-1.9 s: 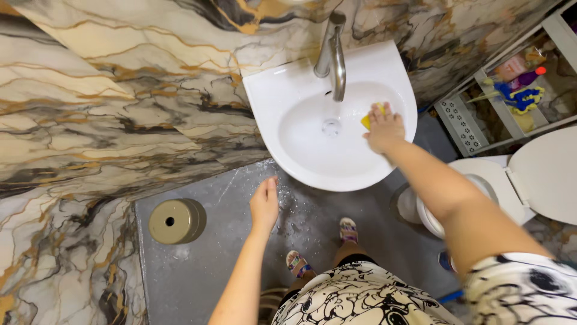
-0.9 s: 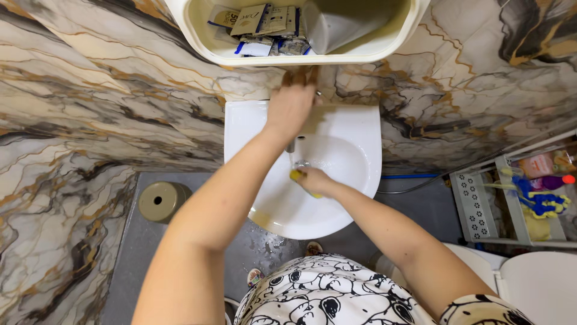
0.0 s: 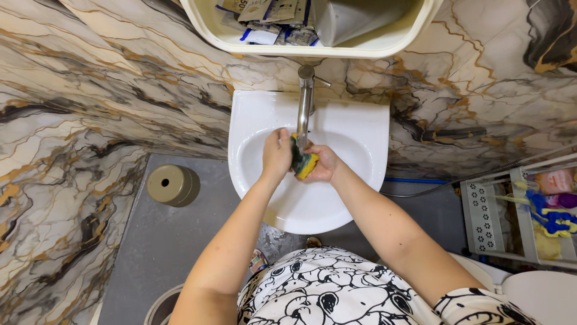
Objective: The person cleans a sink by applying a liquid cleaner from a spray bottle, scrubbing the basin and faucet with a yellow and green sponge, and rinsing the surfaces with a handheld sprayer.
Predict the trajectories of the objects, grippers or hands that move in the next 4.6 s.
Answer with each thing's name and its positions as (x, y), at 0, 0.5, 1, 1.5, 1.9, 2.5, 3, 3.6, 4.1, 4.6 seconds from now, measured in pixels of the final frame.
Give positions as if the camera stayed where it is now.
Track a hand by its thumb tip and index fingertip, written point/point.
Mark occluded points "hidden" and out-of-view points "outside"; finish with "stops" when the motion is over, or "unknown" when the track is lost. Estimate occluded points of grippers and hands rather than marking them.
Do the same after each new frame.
yellow and green sponge: (303, 161) (303, 153) (300, 161) (309, 148) (304, 149) (304, 148) (300, 153) (302, 159) (312, 154) (313, 74)
left hand: (289, 132)/(288, 134) (299, 146)/(306, 149) (287, 146)/(293, 151) (295, 157)/(302, 161) (289, 154)/(297, 160) (293, 157)/(300, 161) (290, 153)/(302, 160) (292, 151)/(297, 160) (301, 144)/(311, 149) (311, 132)/(318, 135)
right hand: (304, 150)/(294, 143) (295, 130)/(298, 141) (288, 156)/(285, 136) (308, 128)/(303, 134) (309, 130)/(299, 133) (304, 141)/(300, 139) (292, 149)/(296, 147) (297, 169)/(304, 140) (299, 149)/(294, 148) (293, 76)/(299, 81)

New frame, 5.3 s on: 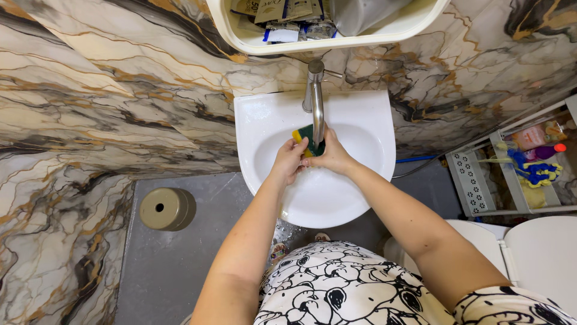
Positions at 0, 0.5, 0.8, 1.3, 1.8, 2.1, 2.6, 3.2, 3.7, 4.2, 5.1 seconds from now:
yellow and green sponge: (308, 141) (310, 152) (316, 153) (334, 147) (311, 78) (337, 131) (384, 96) (348, 110) (301, 140) (313, 153) (321, 146)
left hand: (303, 137)/(305, 145) (304, 144)/(307, 146) (298, 143)/(307, 147) (312, 137)/(324, 142) (318, 130)/(328, 132) (310, 137)/(319, 139) (299, 165)/(300, 166) (308, 173)/(310, 172) (293, 139)/(292, 143) (305, 140)/(291, 123) (348, 89)/(332, 89)
right hand: (305, 162)/(312, 128) (309, 157)/(312, 138) (308, 150)/(303, 131) (316, 145)/(315, 149) (291, 86)/(300, 89) (318, 118)/(318, 121) (374, 90)/(394, 86) (335, 133)/(344, 111) (303, 144)/(296, 138) (337, 135)/(312, 138) (307, 139)/(313, 150)

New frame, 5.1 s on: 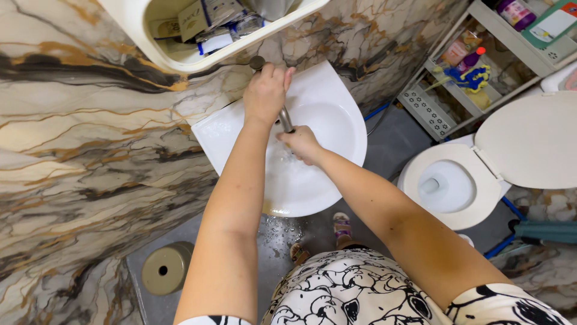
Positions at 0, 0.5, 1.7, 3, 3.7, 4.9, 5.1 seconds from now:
yellow and green sponge: (292, 134) (357, 102) (550, 80) hidden (560, 55) stops
black handheld sprayer with hose: hidden hidden outside (343, 127) (321, 150) (386, 126) (423, 113)
left hand: (294, 73)/(280, 79) (386, 95)/(376, 83) (506, 84)/(480, 82) (386, 166)/(380, 159) (310, 176)/(304, 168) (409, 187)/(392, 163) (424, 198)/(415, 181)
right hand: (278, 134)/(287, 142) (357, 92)/(348, 97) (519, 76)/(518, 79) (350, 147)/(371, 128) (328, 161)/(338, 149) (388, 148)/(399, 143) (416, 140)/(427, 136)

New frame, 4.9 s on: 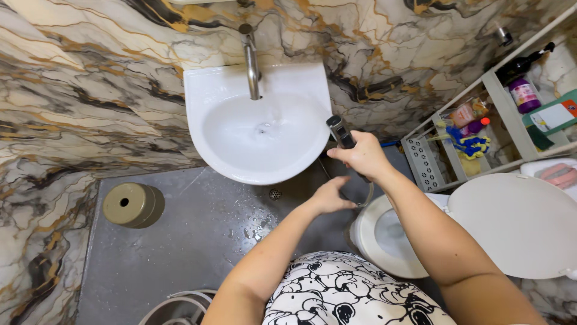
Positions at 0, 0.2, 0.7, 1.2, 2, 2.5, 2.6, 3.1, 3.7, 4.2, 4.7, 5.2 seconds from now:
black handheld sprayer with hose: (343, 135) (376, 131) (389, 166) (357, 192) (346, 205) (300, 202) (280, 197) (238, 147) (276, 128) (289, 186) (324, 177) (275, 130)
left hand: (352, 204)/(347, 178) (364, 221)/(364, 205) (377, 231)/(373, 214) (285, 179)/(295, 176) (266, 181)/(276, 182) (269, 168)/(271, 171) (255, 162)/(250, 166) (215, 125)/(190, 111) (236, 113)/(232, 80) (248, 160)/(226, 140) (315, 150)/(314, 142) (263, 106)/(266, 103)
right hand: (332, 151)/(344, 150) (355, 149)/(367, 149) (376, 182)/(385, 182) (354, 209)/(364, 207) (348, 227)/(357, 223) (307, 222)/(315, 211) (287, 216)/(294, 204) (238, 158)/(247, 150) (267, 140)/(278, 136) (295, 194)/(296, 184) (325, 187)/(333, 181) (279, 138)/(287, 133)

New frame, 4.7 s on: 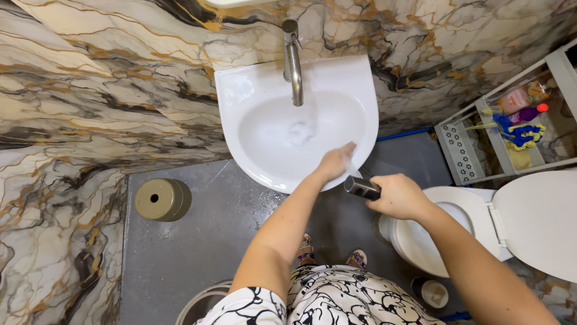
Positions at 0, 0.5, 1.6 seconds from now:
black handheld sprayer with hose: (364, 189) (314, 142) (366, 123)
left hand: (352, 155)/(349, 145) (294, 107)/(297, 103) (343, 118)/(343, 120)
right hand: (368, 204)/(377, 197) (322, 155)/(331, 149) (370, 137)/(377, 129)

